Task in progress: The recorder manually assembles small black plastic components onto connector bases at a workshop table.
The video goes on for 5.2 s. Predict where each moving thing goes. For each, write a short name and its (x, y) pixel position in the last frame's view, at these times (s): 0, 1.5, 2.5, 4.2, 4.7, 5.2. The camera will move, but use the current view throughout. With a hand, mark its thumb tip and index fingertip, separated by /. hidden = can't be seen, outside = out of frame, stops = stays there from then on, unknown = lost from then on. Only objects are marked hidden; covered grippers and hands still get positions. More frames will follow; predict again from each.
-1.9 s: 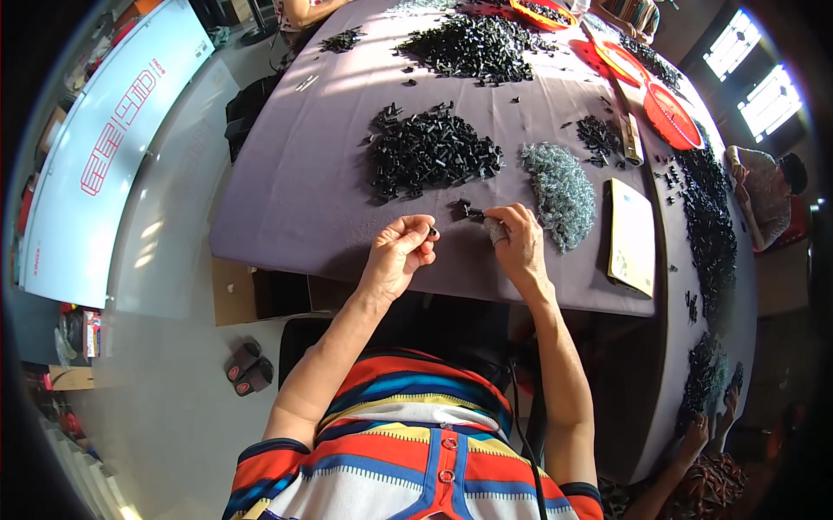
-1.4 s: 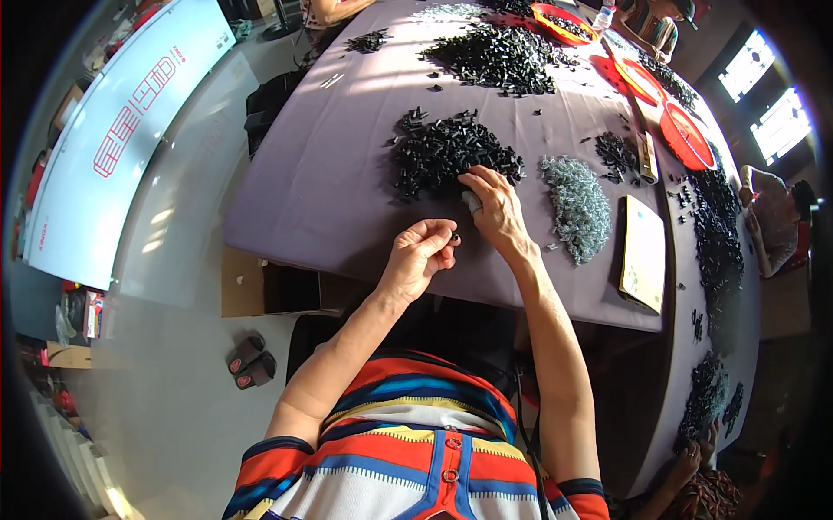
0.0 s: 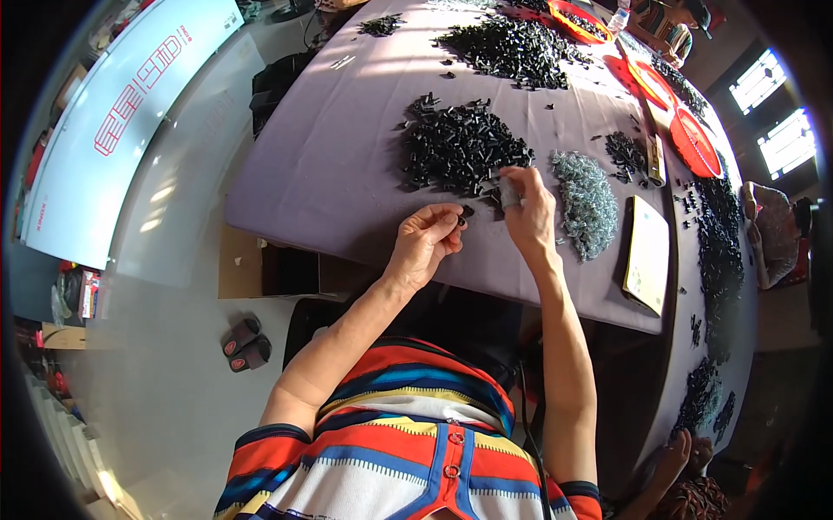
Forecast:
black plastic clip piece: (462, 221) (474, 230) (473, 233) (480, 247) stops
left hand: (453, 215)/(459, 209) (467, 226)/(471, 217) (464, 229)/(467, 220) (470, 236)/(468, 217) (473, 240)/(475, 222) (474, 246)/(479, 224)
right hand: (511, 188)/(511, 177) (477, 245)/(478, 239) (479, 243)/(476, 241) (463, 265)/(471, 232) (471, 270)/(476, 236) (470, 270)/(476, 236)

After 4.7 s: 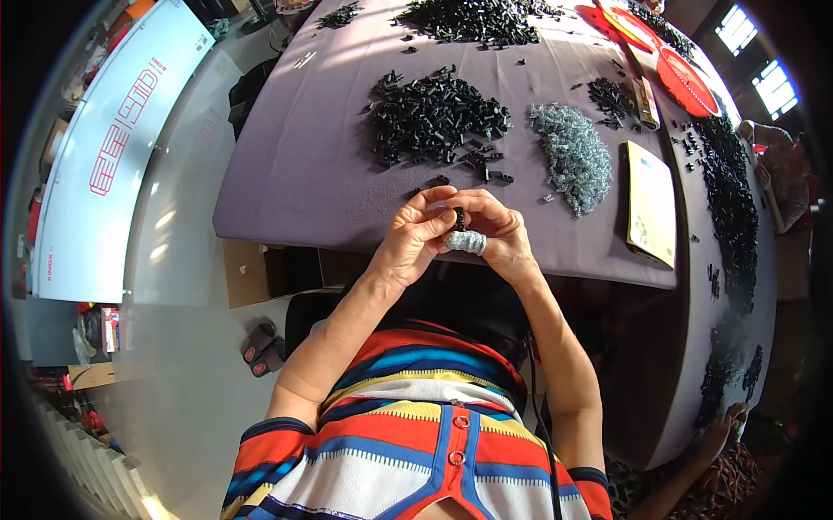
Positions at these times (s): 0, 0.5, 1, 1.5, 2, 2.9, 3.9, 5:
black plastic clip piece: (458, 217) (457, 218) (460, 217) (458, 218) (458, 216) hidden (312, 185) (312, 185)
black plastic clip piece: hidden hidden hidden hidden hidden hidden (483, 199) (473, 218)
left hand: (450, 211)/(451, 191) (451, 217)/(454, 193) (450, 214)/(451, 192) (448, 213)/(448, 193) (449, 212)/(447, 194) (323, 178)/(321, 172) (434, 204)/(436, 202) (465, 209)/(470, 208)
right hand: (451, 241)/(450, 206) (449, 242)/(450, 205) (446, 241)/(449, 204) (445, 244)/(447, 210) (446, 234)/(450, 207) (568, 181)/(574, 165) (497, 214)/(492, 195) (558, 211)/(545, 187)

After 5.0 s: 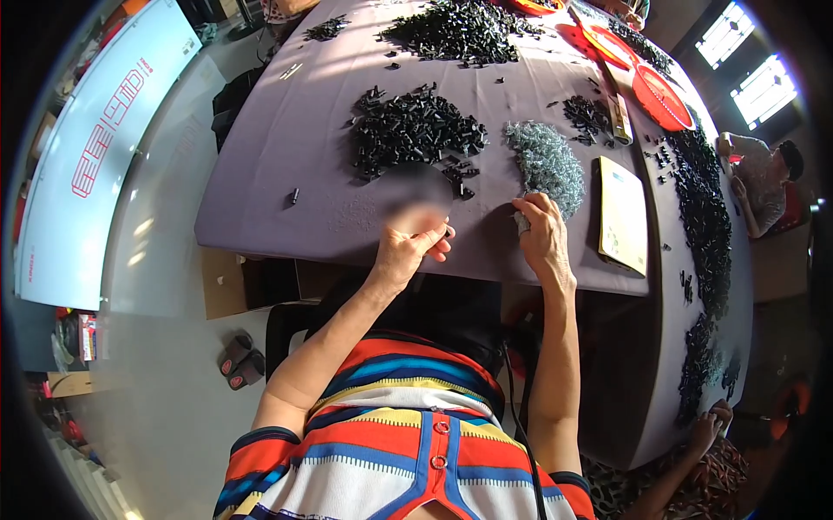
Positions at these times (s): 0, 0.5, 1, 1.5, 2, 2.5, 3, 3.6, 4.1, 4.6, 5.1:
black plastic clip piece: (449, 231) (443, 230) (444, 228) (450, 234) hidden hidden hidden hidden (429, 226) stops
left hand: (441, 223)/(446, 221) (434, 221)/(441, 217) (444, 233)/(444, 220) (449, 242)/(451, 226) (455, 254)/(454, 238) (448, 257)/(453, 231) (435, 221)/(437, 219) (430, 224)/(437, 226) (421, 218)/(427, 216) stops
right hand: (531, 224)/(518, 201) (536, 222)/(527, 211) (535, 221)/(528, 208) (486, 248)/(465, 226) (484, 253)/(465, 241) (467, 257)/(463, 243) (451, 246)/(454, 234) (447, 249)/(442, 231) (468, 184)/(451, 173) (467, 186)/(447, 168) (449, 246)/(447, 233)

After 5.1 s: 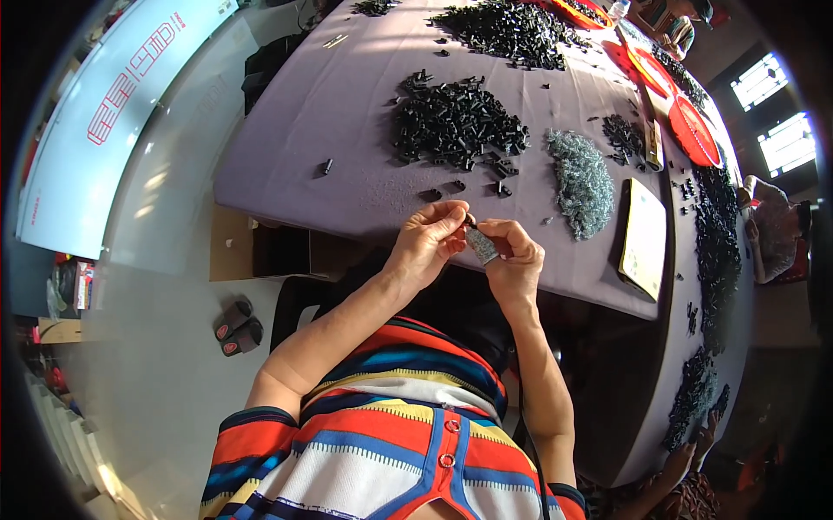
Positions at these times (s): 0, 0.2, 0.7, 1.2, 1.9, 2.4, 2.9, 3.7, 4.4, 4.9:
black plastic clip piece: (467, 218) (468, 219) (470, 219) (471, 220) (474, 225) (474, 222) (477, 236) (478, 235) (476, 236) (468, 229)
left hand: (456, 210)/(463, 206) (455, 212)/(462, 206) (459, 219)/(465, 205) (461, 222)/(467, 207) (461, 221)/(466, 210) (469, 225)/(474, 212) (471, 230)/(469, 211) (468, 231)/(472, 210) (465, 232)/(466, 210) (459, 230)/(459, 209)
right hand: (480, 241)/(482, 229) (479, 240)/(481, 228) (478, 239)/(483, 232) (479, 243)/(484, 232) (482, 250)/(479, 235) (484, 247)/(480, 234) (464, 256)/(474, 220) (467, 256)/(471, 227) (463, 253)/(471, 228) (460, 246)/(464, 220)

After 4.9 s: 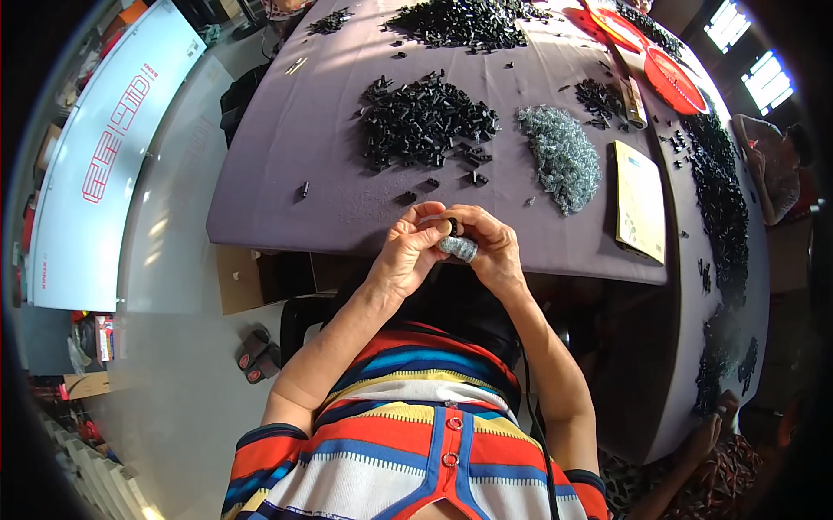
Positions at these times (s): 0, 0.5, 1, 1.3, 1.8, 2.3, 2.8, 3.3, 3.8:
black plastic clip piece: (453, 226) (390, 205) (337, 189) (310, 182) stops
left hand: (445, 228)/(443, 207) (332, 185)/(325, 180) (311, 187)/(309, 178) (311, 187)/(307, 172) (498, 213)/(501, 207) (524, 204)/(524, 207) (528, 199)/(521, 211) (518, 193)/(517, 207) (447, 190)/(446, 178)
right hand: (450, 244)/(449, 217) (461, 243)/(460, 217) (515, 220)/(511, 206) (545, 215)/(540, 198) (544, 214)/(543, 202) (537, 218)/(529, 199) (543, 210)/(543, 193) (530, 215)/(523, 196) (530, 217)/(523, 201)

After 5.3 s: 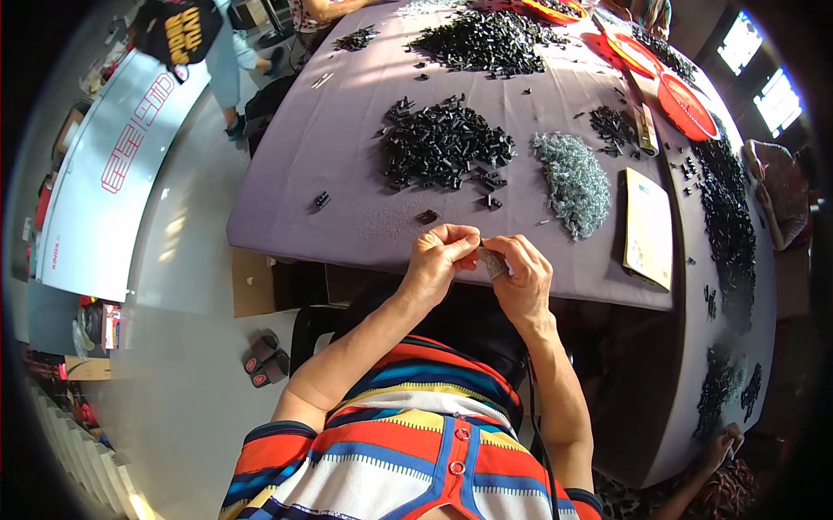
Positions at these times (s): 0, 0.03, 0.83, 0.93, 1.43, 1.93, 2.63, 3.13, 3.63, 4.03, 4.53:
black plastic clip piece: (479, 242) (477, 241) (440, 228) (441, 229) (444, 230) (447, 233) (450, 237) (454, 239) (454, 240) (453, 248) (462, 260)
left hand: (470, 232)/(473, 232) (470, 235)/(472, 234) (430, 224)/(436, 220) (430, 224)/(435, 221) (433, 224)/(437, 218) (440, 234)/(443, 221) (441, 237)/(448, 224) (443, 240)/(446, 226) (446, 240)/(449, 227) (449, 244)/(451, 230) (453, 255)/(454, 233)
right hand: (498, 261)/(491, 241) (496, 262)/(490, 241) (484, 193)/(469, 179) (477, 187)/(465, 178) (483, 189)/(469, 178) (473, 254)/(470, 238) (467, 260)/(465, 248) (466, 259)/(464, 247) (464, 257)/(468, 249) (452, 266)/(462, 236) (449, 279)/(453, 247)

